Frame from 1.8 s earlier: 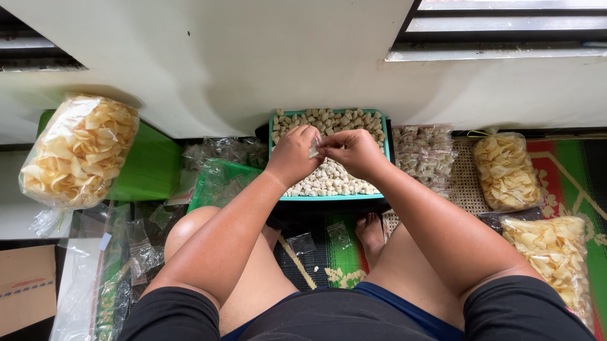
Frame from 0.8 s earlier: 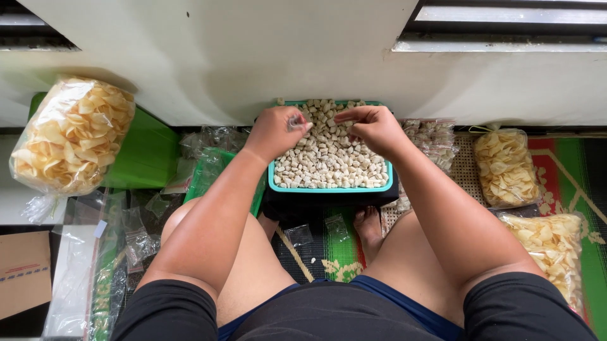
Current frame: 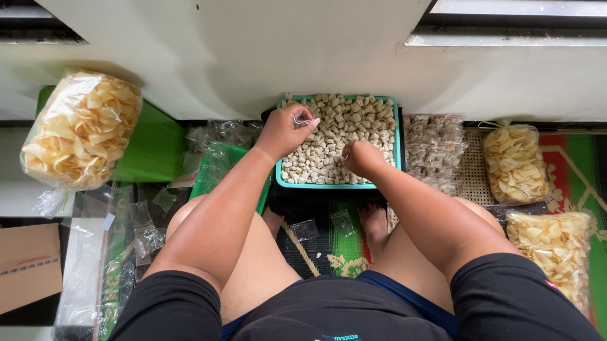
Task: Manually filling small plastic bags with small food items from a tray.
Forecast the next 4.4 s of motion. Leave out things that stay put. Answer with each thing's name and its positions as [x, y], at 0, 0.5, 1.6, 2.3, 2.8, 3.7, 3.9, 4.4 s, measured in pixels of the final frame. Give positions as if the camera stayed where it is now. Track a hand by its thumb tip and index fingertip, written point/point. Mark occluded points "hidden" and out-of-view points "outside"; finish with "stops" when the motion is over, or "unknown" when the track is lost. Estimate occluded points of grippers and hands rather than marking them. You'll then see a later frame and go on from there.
small clear plastic bag: [301, 120] [302, 119] [324, 141] [316, 137] [282, 114] [289, 111] [294, 115] [320, 136]
left hand: [315, 124]/[312, 121] [318, 123]/[314, 120] [333, 149]/[324, 142] [323, 141]/[315, 141] [295, 120]/[287, 120] [300, 116]/[293, 115] [306, 120]/[298, 120] [333, 146]/[321, 144]
right hand: [346, 162]/[343, 158] [337, 163]/[337, 159] [325, 145]/[325, 143] [312, 139]/[317, 140] [324, 137]/[325, 133] [317, 125]/[320, 123] [325, 115]/[328, 112] [324, 138]/[323, 130]

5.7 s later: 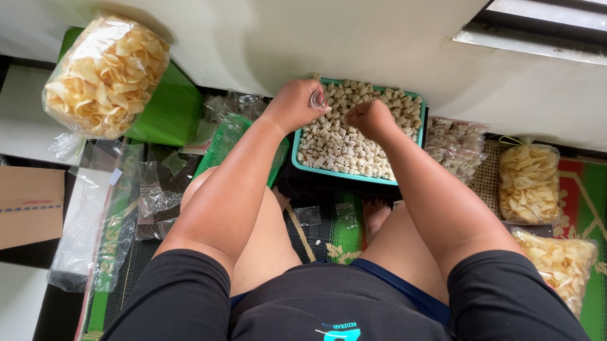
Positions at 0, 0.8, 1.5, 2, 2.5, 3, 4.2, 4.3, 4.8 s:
small clear plastic bag: [318, 99] [315, 100] [346, 124] [354, 126] [351, 115] [334, 92] [319, 92] [321, 93] [350, 124]
left hand: [325, 111]/[318, 106] [323, 111]/[316, 107] [349, 133]/[344, 128] [354, 129]/[352, 127] [349, 121]/[346, 120] [338, 94]/[333, 96] [330, 100]/[328, 98] [334, 100]/[331, 97] [359, 143]/[354, 136]
right hand: [344, 123]/[344, 121] [339, 134]/[340, 128] [346, 131]/[349, 124] [340, 125]/[346, 121] [343, 123]/[344, 129] [358, 100]/[356, 97] [338, 104]/[341, 98] [345, 99]/[347, 93] [356, 126]/[355, 120]

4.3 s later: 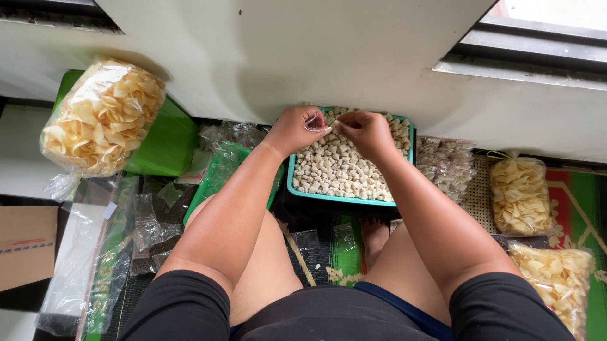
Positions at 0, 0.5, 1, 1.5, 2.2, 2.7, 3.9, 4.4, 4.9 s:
small clear plastic bag: [313, 124] [342, 152] hidden hidden [325, 142] [307, 138] [299, 141] [311, 142] [326, 142]
small beige snack piece: hidden hidden hidden hidden hidden hidden [356, 135] [358, 134] [345, 141]
left hand: [325, 130]/[322, 128] [352, 170]/[347, 164] [353, 178]/[346, 169] [350, 172]/[344, 162] [338, 160]/[332, 151] [319, 149]/[314, 144] [311, 152]/[307, 146] [321, 154]/[318, 149] [332, 155]/[330, 150]
right hand: [336, 128]/[337, 122] [348, 154]/[347, 149] [345, 155]/[348, 162] [339, 152]/[343, 160] [343, 140]/[342, 138] [349, 149]/[348, 145] [360, 138]/[361, 132] [362, 138]/[364, 132] [350, 144]/[351, 136]

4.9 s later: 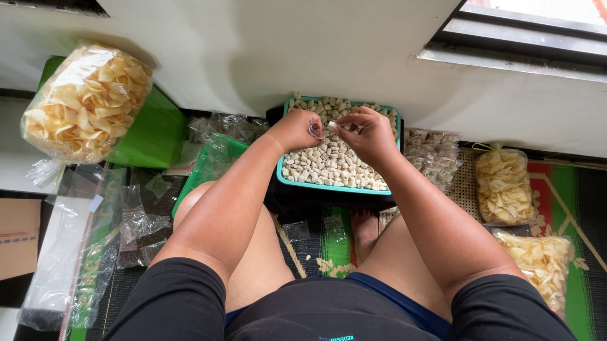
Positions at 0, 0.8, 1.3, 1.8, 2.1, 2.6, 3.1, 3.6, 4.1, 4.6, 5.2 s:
small clear plastic bag: [314, 130] [328, 140] [330, 140] [318, 129] [300, 116] [293, 114] [294, 114] [292, 113] [305, 125] [328, 139] [336, 143]
small beige snack piece: hidden hidden hidden hidden hidden hidden hidden hidden [339, 111] [333, 138] hidden
left hand: [320, 142]/[319, 138] [335, 157]/[330, 146] [336, 156]/[332, 147] [327, 142]/[320, 134] [311, 127]/[306, 121] [303, 126]/[298, 120] [304, 126]/[299, 119] [304, 126]/[298, 119] [315, 139]/[309, 133] [340, 153]/[329, 145] [339, 151]/[335, 149]
right hand: [337, 130]/[338, 121] [330, 145]/[330, 140] [332, 150]/[328, 150] [335, 136]/[333, 133] [334, 131]/[333, 128] [317, 135]/[316, 131] [313, 133]/[313, 129] [321, 119]/[320, 117] [339, 115]/[342, 112] [336, 142]/[339, 133] [336, 146]/[338, 142]

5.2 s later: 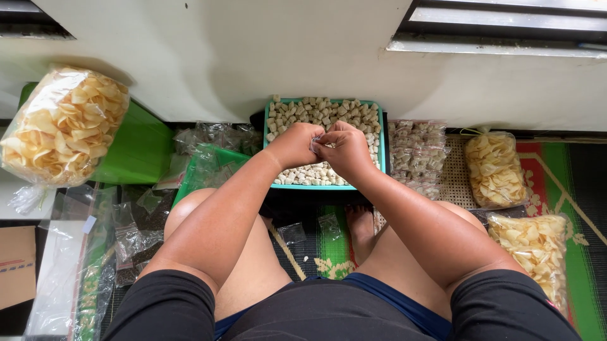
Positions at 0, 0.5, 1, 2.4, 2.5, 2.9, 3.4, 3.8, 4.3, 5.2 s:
small clear plastic bag: [315, 144] [305, 136] [285, 129] [280, 122] [282, 122] [300, 128] [315, 138] [312, 139] [303, 134] [276, 122]
small beige snack piece: hidden hidden hidden hidden [327, 125] [322, 118] [319, 136] hidden hidden hidden
left hand: [319, 151]/[315, 150] [313, 148]/[308, 142] [296, 139]/[289, 134] [291, 128]/[284, 125] [293, 129]/[287, 125] [308, 137]/[303, 130] [323, 151]/[316, 141] [316, 150]/[316, 142] [308, 144]/[306, 138] [290, 130]/[285, 122]
right hand: [315, 147]/[317, 143] [319, 138]/[318, 134] [336, 130]/[333, 129] [328, 132]/[324, 125] [329, 132]/[326, 123] [326, 123]/[326, 120] [322, 137]/[325, 134] [313, 138]/[315, 137] [312, 132]/[305, 125] [322, 143]/[319, 141]

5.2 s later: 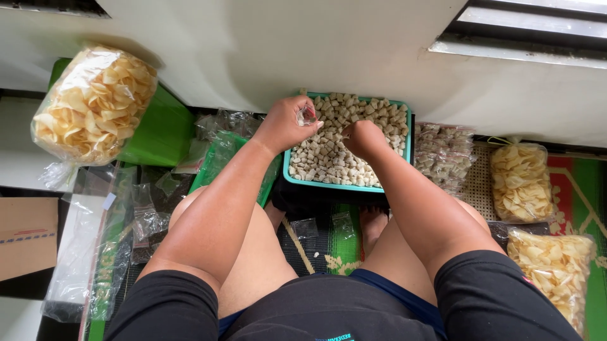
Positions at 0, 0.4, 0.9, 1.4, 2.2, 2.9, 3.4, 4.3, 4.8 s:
small clear plastic bag: [304, 117] [304, 118] [304, 120] [317, 124] [352, 142] [324, 123] [314, 120] [307, 125] [311, 128]
left hand: [317, 125]/[313, 117] [315, 126]/[312, 119] [315, 129]/[311, 122] [326, 134]/[322, 128] [354, 148]/[353, 147] [331, 131]/[329, 128] [322, 127]/[319, 125] [316, 131]/[314, 129] [320, 136]/[317, 131]
right hand: [345, 140]/[342, 137] [340, 142]/[336, 138] [336, 136]/[335, 136] [343, 121]/[345, 118] [348, 145]/[351, 147] [359, 131]/[361, 134] [364, 152]/[363, 153] [365, 151]/[363, 154] [361, 159]/[357, 156]

